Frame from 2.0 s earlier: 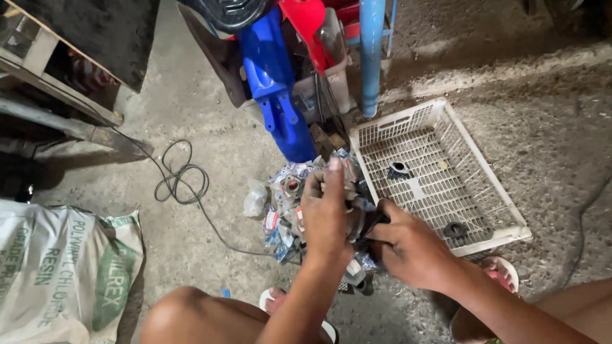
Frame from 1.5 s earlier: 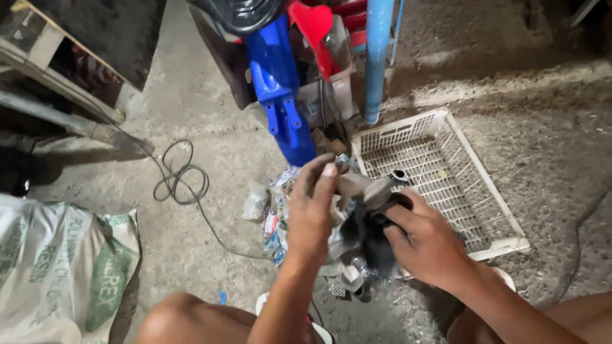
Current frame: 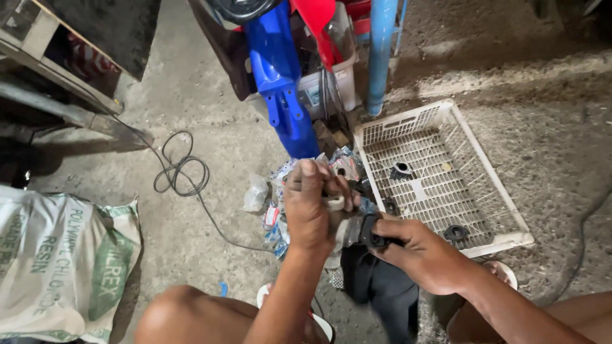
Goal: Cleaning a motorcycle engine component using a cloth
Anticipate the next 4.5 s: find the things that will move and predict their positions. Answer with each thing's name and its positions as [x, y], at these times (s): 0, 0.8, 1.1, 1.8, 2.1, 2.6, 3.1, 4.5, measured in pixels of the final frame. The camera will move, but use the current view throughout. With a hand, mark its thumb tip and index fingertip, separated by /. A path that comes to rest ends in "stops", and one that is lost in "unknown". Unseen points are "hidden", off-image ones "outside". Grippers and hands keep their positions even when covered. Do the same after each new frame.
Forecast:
black cloth: [384, 282] [384, 204] [390, 214] [379, 251] [378, 307] [376, 246] [391, 241] [399, 195]
curved metal intake pipe: [342, 218] [310, 207] [325, 215] [355, 228] [353, 240] [356, 220] [337, 227] [371, 206]
left hand: [306, 164]/[325, 178] [276, 161]/[290, 165] [296, 169]/[302, 178] [345, 194]/[333, 213] [377, 230]/[355, 248] [339, 186]/[343, 207] [314, 204]/[312, 229] [396, 226]/[389, 181]
right hand: [384, 254]/[360, 246] [406, 215]/[415, 203] [429, 203]/[409, 187] [386, 242]/[384, 213] [391, 222]/[371, 220] [384, 239]/[390, 223] [405, 171]/[388, 178] [396, 221]/[406, 171]

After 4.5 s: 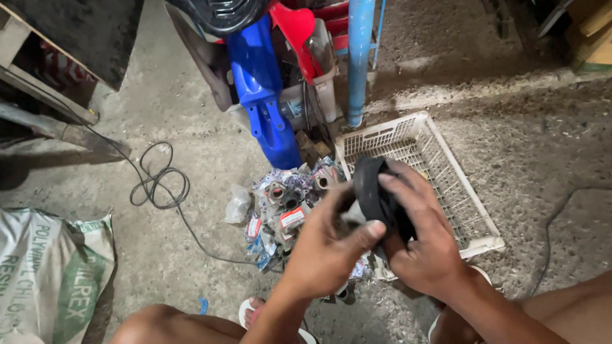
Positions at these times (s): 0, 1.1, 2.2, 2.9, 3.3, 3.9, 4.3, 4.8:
black cloth: [381, 201] [436, 206] [401, 185] [411, 198] [428, 194] [412, 194] [408, 199] [394, 212]
curved metal intake pipe: [354, 212] [359, 192] [388, 226] [384, 205] [377, 184] [367, 200] [360, 211] [350, 215]
left hand: [377, 230]/[371, 188] [369, 220]/[357, 172] [394, 244]/[394, 192] [395, 236]/[388, 192] [378, 218]/[375, 182] [370, 233]/[359, 188] [352, 238]/[361, 182] [343, 246]/[357, 184]
right hand: [378, 226]/[386, 178] [490, 166]/[462, 148] [408, 199]/[399, 186] [444, 179]/[424, 207] [432, 194]/[415, 197] [419, 201]/[404, 195] [407, 210]/[402, 181] [397, 225]/[389, 202]

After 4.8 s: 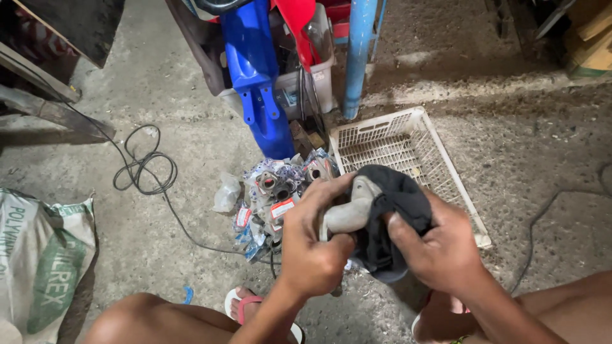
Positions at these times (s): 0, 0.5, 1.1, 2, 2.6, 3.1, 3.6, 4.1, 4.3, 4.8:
black cloth: [394, 210] [411, 229] [407, 213] [409, 224] [414, 213] [385, 216] [423, 204] [417, 197] [427, 193] [442, 192]
curved metal intake pipe: [350, 212] [370, 221] [353, 212] [363, 225] [367, 226] [342, 202] [343, 195] [364, 201] [370, 195] [355, 188]
left hand: [341, 244]/[359, 180] [358, 247]/[375, 189] [344, 240]/[361, 180] [340, 245]/[374, 195] [342, 245]/[374, 196] [330, 233]/[338, 176] [333, 226]/[336, 168] [363, 230]/[344, 147] [361, 212]/[361, 175] [361, 215]/[345, 181]
right hand: [396, 223]/[389, 200] [430, 173]/[409, 183] [402, 225]/[403, 195] [406, 222]/[408, 210] [465, 164]/[437, 193] [377, 224]/[377, 180] [451, 219]/[427, 166] [403, 223]/[405, 178] [423, 223]/[420, 185] [466, 212]/[474, 193]

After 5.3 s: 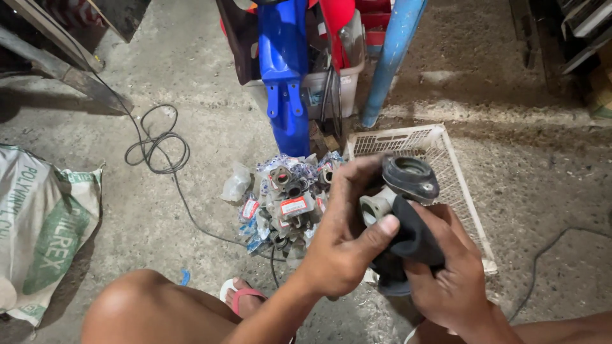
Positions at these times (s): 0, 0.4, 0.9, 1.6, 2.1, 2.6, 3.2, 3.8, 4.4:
black cloth: [409, 244] [404, 250] [399, 257] [410, 264] [424, 245] [398, 230] [430, 219] [417, 248] [360, 219]
curved metal intake pipe: [394, 193] [396, 192] [393, 202] [395, 198] [380, 199] [377, 198] [376, 201] [403, 215] [408, 198]
left hand: [391, 226]/[382, 162] [366, 239]/[393, 157] [380, 251]/[387, 161] [374, 237]/[397, 173] [395, 235]/[371, 151] [375, 231]/[370, 162] [384, 235]/[376, 143] [393, 252]/[408, 169] [405, 217]/[395, 207]
right hand: [406, 254]/[406, 208] [399, 268]/[398, 210] [399, 271]/[397, 220] [415, 269]/[407, 224] [458, 241]/[450, 203] [399, 237]/[384, 204] [468, 213]/[437, 193] [424, 228]/[418, 176] [409, 202]/[413, 224]

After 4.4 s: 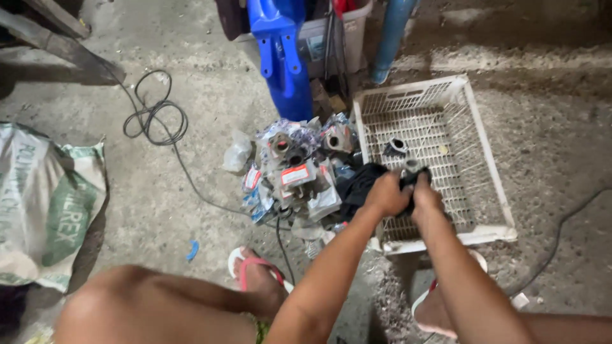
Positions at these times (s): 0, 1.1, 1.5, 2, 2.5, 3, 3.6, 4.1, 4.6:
black cloth: [365, 189] [374, 175] [387, 168] [459, 177] [387, 231] [437, 218] [384, 215] [413, 297] [443, 210]
curved metal intake pipe: [413, 172] [450, 204] stops
short flanged metal intake pipe: [280, 145] [331, 129] [326, 99] [341, 158] [364, 159] [350, 155] [369, 166] [432, 234] [398, 211]
left hand: [412, 188]/[402, 177] [338, 131]/[327, 116] [321, 87]/[323, 90] [309, 139]/[340, 124] [329, 149]/[339, 110] [311, 148]/[327, 112] [349, 177]/[378, 122] [418, 269]/[413, 147] [365, 172]/[390, 170]
right hand: [419, 171]/[422, 194] [392, 132]/[393, 146] [421, 133]/[416, 150] [575, 127]/[508, 98] [439, 208]/[421, 197] [507, 215]/[451, 163] [386, 255]/[384, 192] [433, 273]/[392, 217] [395, 249]/[382, 210]

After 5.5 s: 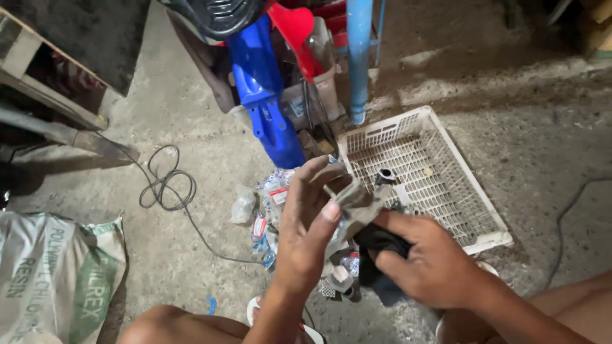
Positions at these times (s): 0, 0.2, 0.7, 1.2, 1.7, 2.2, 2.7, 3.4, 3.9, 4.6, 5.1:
black cloth: [381, 260] [399, 209] [371, 290] [377, 255] [381, 290] [416, 174] [353, 243] [362, 246] [330, 225] [331, 201] [353, 241]
short flanged metal intake pipe: [354, 205] [347, 204] [333, 206] [356, 196] [344, 214] [341, 186] [308, 143] [318, 149] [314, 148] [315, 138] [324, 141]
left hand: [337, 210]/[328, 161] [353, 200]/[338, 172] [352, 210]/[329, 160] [333, 203]/[334, 170] [333, 214]/[338, 170] [338, 176]/[339, 164] [313, 152]/[316, 96] [312, 173]/[322, 119] [327, 170]/[318, 131] [332, 162]/[314, 127] [313, 173]/[319, 119]
right hand: [387, 261]/[352, 232] [379, 242]/[377, 227] [378, 255]/[345, 231] [385, 243]/[361, 208] [382, 254]/[349, 238] [364, 221]/[348, 199] [350, 194]/[332, 163] [356, 191]/[345, 211] [337, 194]/[317, 181] [336, 189]/[326, 179] [355, 193]/[333, 170]

